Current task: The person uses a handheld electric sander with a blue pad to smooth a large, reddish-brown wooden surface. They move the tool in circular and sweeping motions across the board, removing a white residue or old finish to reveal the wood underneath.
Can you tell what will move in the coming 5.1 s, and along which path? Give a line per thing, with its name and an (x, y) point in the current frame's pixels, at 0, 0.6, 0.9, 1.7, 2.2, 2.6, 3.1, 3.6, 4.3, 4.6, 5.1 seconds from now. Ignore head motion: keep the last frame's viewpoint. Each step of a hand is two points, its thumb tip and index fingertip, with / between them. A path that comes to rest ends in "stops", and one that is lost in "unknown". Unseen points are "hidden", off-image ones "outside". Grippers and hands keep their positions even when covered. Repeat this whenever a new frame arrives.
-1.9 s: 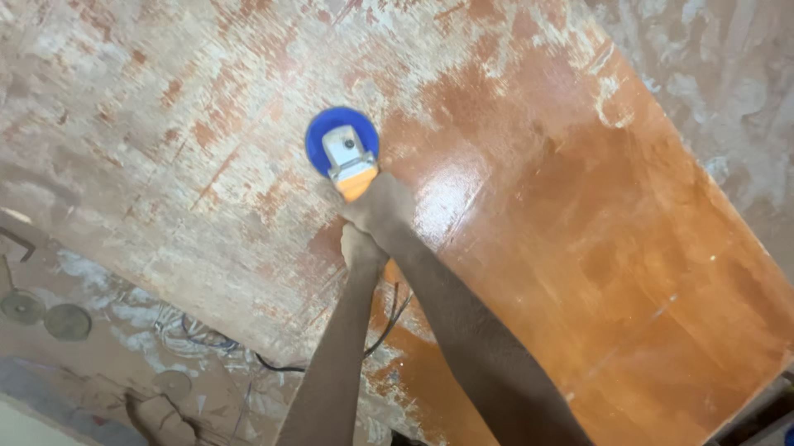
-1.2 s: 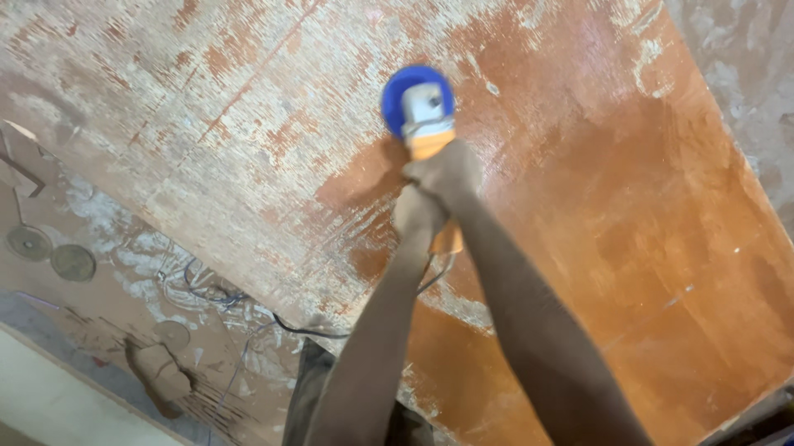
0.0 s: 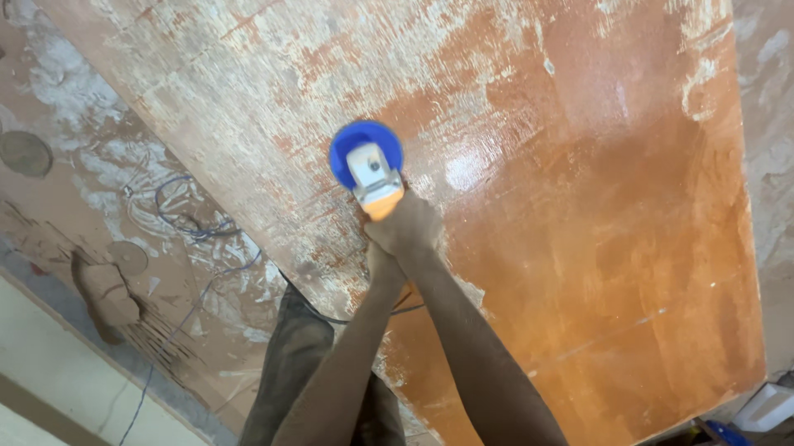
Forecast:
orange electric sander with blue pad: (381, 202) (404, 176) (397, 161) (441, 221) (387, 232) (457, 244) (390, 204) (395, 301) (405, 300) (452, 280) (362, 298)
left hand: (408, 224)/(404, 210) (429, 221)/(413, 209) (427, 203)/(413, 190) (452, 261)/(437, 237) (390, 241)/(404, 232) (469, 277)/(452, 267) (404, 240)/(404, 237) (417, 297)/(412, 281) (424, 316)/(418, 302) (446, 316)/(440, 323) (369, 305)/(383, 293)
right hand: (370, 222)/(396, 200) (386, 205)/(416, 186) (386, 194)/(415, 174) (417, 239)/(450, 226) (391, 257)/(425, 238) (434, 269)/(464, 255) (372, 232)/(399, 220) (380, 317)/(415, 286) (387, 320)/(416, 307) (425, 301)/(452, 295) (351, 323)/(376, 303)

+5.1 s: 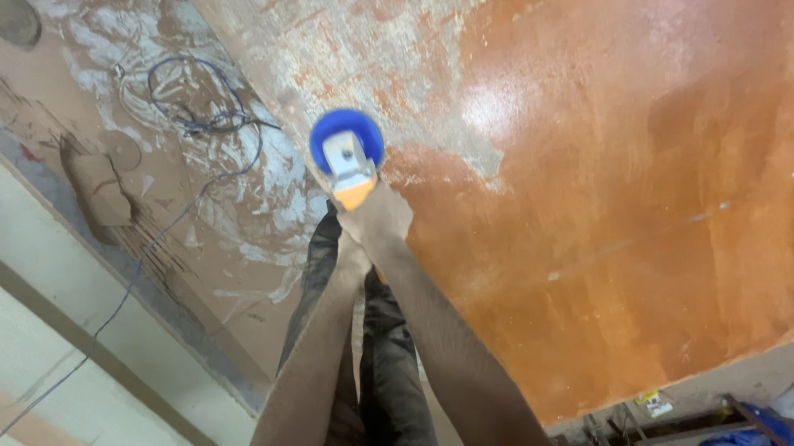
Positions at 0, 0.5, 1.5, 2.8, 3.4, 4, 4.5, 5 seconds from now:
orange electric sander with blue pad: (354, 193) (401, 247) (396, 233) (483, 176) (476, 208) (414, 273) (407, 256) (375, 233)
left hand: (361, 209)/(377, 198) (425, 271)/(411, 255) (405, 264)/(388, 257) (481, 230)/(462, 229) (463, 253)/(442, 242) (421, 307)/(405, 297) (422, 290)/(408, 277) (383, 271)/(368, 258)
right hand: (338, 210)/(368, 194) (379, 257)/(407, 243) (367, 248)/(401, 244) (453, 193)/(484, 197) (452, 224)/(480, 225) (401, 284)/(421, 285) (388, 268)/(410, 263) (353, 260)/(364, 242)

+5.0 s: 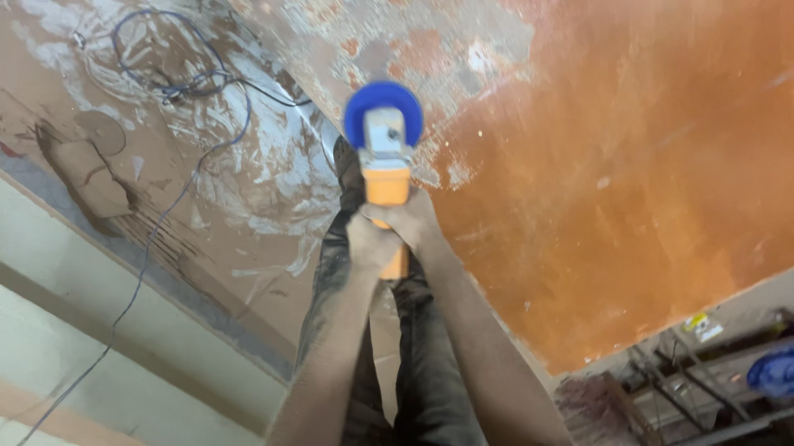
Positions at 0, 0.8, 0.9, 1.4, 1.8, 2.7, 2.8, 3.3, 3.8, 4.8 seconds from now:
orange electric sander with blue pad: (387, 177) (384, 195) (396, 200) (398, 250) (436, 289) (449, 258) (468, 276) (473, 273) (468, 231) (480, 289)
left hand: (405, 218)/(388, 208) (399, 236)/(395, 226) (405, 245)/(400, 234) (412, 282)/(407, 270) (433, 322)/(418, 307) (448, 300)/(436, 290) (454, 311)/(440, 301) (460, 306)/(442, 292) (461, 271)/(438, 261) (465, 322)/(446, 306)
right hand: (366, 210)/(378, 191) (367, 230)/(385, 214) (378, 237)/(395, 222) (386, 280)/(406, 257) (414, 310)/(429, 296) (429, 284)/(438, 275) (449, 292)/(453, 285) (450, 284)/(455, 277) (447, 249)/(456, 242) (460, 302)/(462, 295)

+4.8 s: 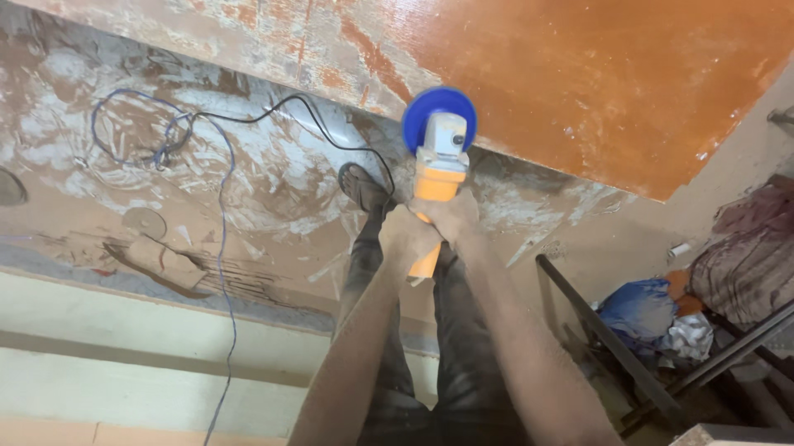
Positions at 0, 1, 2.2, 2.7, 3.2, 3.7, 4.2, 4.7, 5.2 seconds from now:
orange electric sander with blue pad: (438, 180) (358, 84) (343, 164) (449, 195) (431, 196) (451, 183) (441, 168) (495, 145) (495, 162)
left hand: (440, 224)/(418, 218) (382, 135)/(367, 128) (383, 205)/(369, 198) (460, 239)/(439, 231) (444, 235)/(415, 231) (468, 226)/(445, 213) (462, 220)/(440, 206) (415, 247)/(495, 233) (442, 408)/(585, 349)
right hand: (410, 207)/(423, 197) (340, 125)/(374, 112) (334, 203)/(358, 189) (427, 220)/(436, 207) (410, 218)/(426, 207) (427, 195)/(449, 183) (422, 180)/(442, 170) (471, 160)/(485, 157) (472, 175)/(479, 156)

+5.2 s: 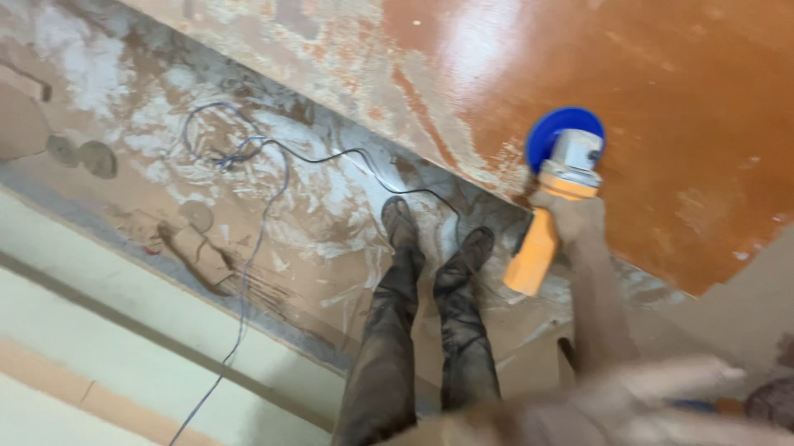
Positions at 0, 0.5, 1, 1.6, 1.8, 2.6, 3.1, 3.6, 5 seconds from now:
orange electric sander with blue pad: (564, 190) (560, 169) (558, 177) (500, 231) (481, 225) (488, 247) (495, 238) (475, 212) (453, 151)
left hand: (479, 378)/(681, 362) (516, 415)/(485, 293) (543, 320)/(488, 252) (521, 266)/(487, 246) (513, 263)/(484, 239) (512, 277)/(495, 258) (505, 274)/(485, 260) (479, 260)/(466, 251) (451, 203)/(440, 198)
right hand: (536, 198)/(547, 181) (529, 182)/(544, 167) (526, 185)/(539, 171) (475, 238)/(493, 233) (460, 238)/(485, 236) (468, 255)/(488, 246) (468, 250)/(486, 240) (449, 224)/(478, 225) (429, 161)/(448, 137)

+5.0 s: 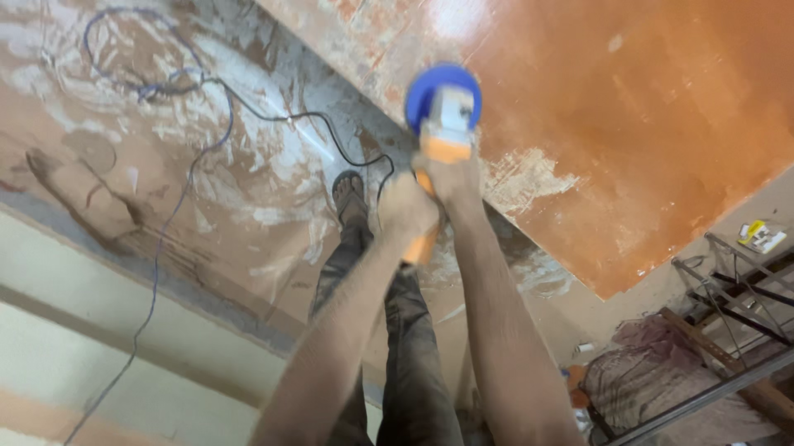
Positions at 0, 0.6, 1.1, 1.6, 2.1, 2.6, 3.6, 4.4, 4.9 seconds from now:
orange electric sander with blue pad: (443, 151) (428, 153) (508, 282) (466, 246) (531, 279) (522, 260) (560, 268) (544, 230) (523, 197)
left hand: (432, 205)/(418, 196) (442, 204)/(415, 195) (506, 320)/(484, 293) (467, 279)/(450, 270) (526, 313)/(500, 298) (520, 292)/(505, 278) (552, 302)/(531, 283) (533, 269)/(510, 242) (519, 240)/(496, 219)
right hand: (417, 158)/(437, 134) (411, 171)/(467, 141) (492, 282)/(498, 269) (468, 266)/(477, 260) (526, 286)/(530, 283) (521, 271)/(528, 267) (559, 275)/(559, 268) (543, 232)/(545, 225) (519, 202)/(534, 197)

